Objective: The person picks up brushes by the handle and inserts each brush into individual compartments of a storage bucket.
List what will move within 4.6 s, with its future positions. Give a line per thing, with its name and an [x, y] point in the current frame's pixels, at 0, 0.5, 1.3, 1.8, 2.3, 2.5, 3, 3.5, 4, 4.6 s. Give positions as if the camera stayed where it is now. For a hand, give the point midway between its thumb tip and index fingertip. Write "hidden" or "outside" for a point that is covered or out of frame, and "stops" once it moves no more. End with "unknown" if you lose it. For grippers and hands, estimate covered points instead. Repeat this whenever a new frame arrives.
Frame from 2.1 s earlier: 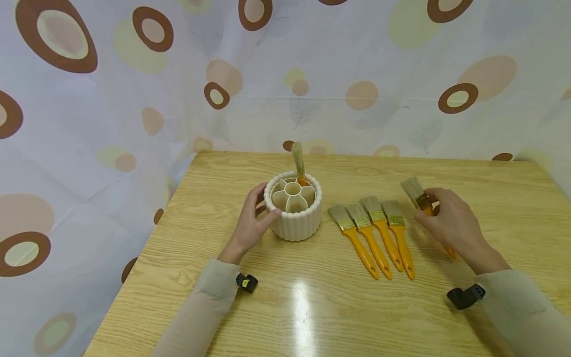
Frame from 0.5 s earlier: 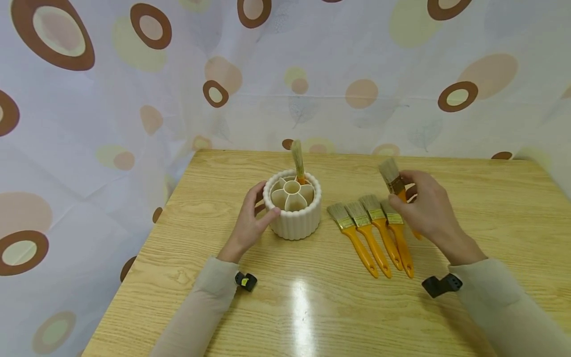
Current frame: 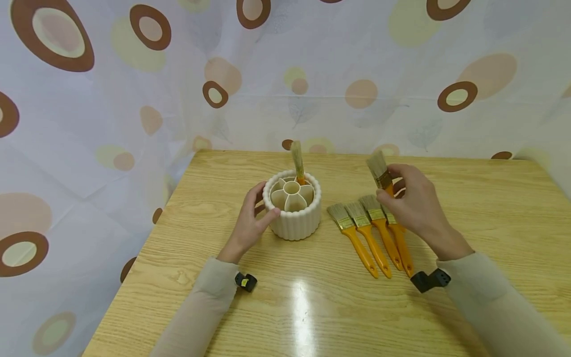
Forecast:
orange-handled paintbrush: [389, 188] [378, 183] [361, 176] [350, 169] [339, 165] [336, 162] [329, 157] [324, 156] [320, 159] [315, 168]
right hand: [384, 180] [374, 174] [359, 168] [349, 163] [341, 158] [337, 155] [334, 150] [328, 148] [325, 153] [320, 161]

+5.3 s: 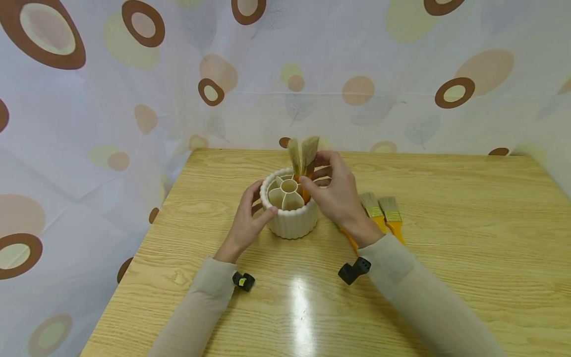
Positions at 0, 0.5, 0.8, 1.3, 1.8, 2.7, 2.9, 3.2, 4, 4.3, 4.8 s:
right hand: [311, 168] [311, 174] [310, 177] [310, 181] [310, 184] [317, 185] [321, 185] [329, 186] [353, 186] [363, 186] [383, 183]

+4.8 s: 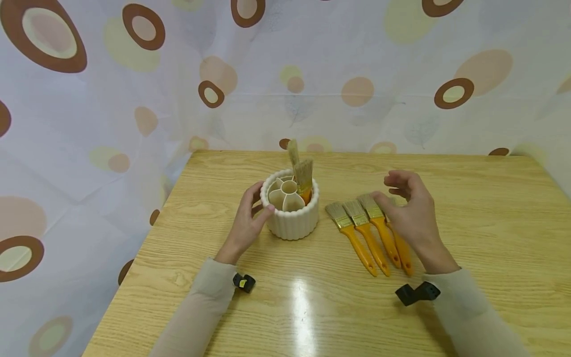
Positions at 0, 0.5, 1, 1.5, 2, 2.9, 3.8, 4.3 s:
right hand: [383, 183] [395, 184] [404, 186] [407, 189] [409, 195] [404, 203] [398, 210] [395, 215]

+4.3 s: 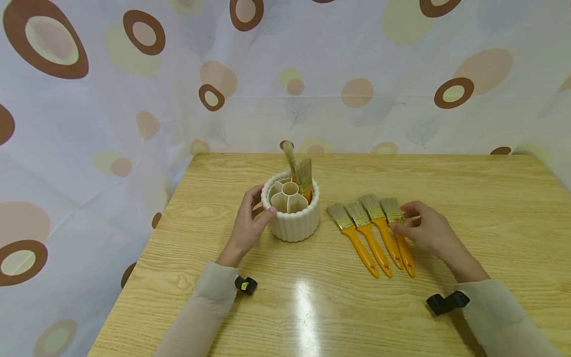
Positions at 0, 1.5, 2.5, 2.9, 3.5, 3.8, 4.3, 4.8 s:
orange-handled paintbrush: [400, 233] [405, 231] [406, 229] [407, 229] [408, 227] [409, 228] [410, 225] [410, 221]

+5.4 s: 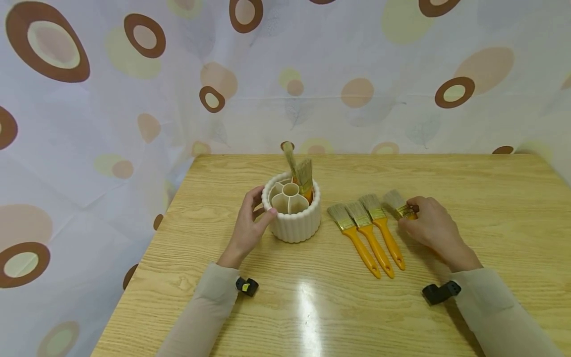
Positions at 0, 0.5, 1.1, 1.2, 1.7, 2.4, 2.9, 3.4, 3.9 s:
orange-handled paintbrush: [411, 218] [413, 216] [415, 213] [414, 213] [414, 212] [412, 211] [410, 210] stops
right hand: [406, 211] [406, 208] [407, 205] [406, 204] [406, 202] [405, 200] [403, 199] stops

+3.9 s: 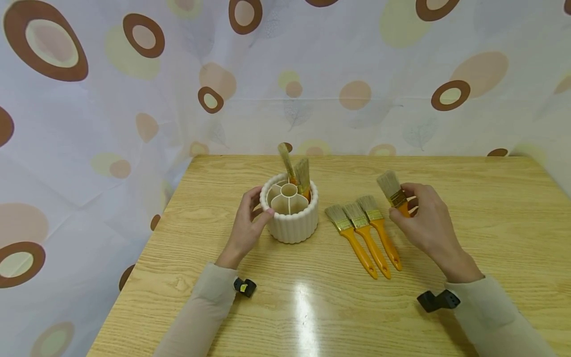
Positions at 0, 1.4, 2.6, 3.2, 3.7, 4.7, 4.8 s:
orange-handled paintbrush: [403, 208] [392, 208] [376, 197] [368, 192] [358, 188] [342, 180] [340, 178]
right hand: [397, 197] [387, 198] [371, 188] [364, 183] [355, 180] [341, 173] [339, 173]

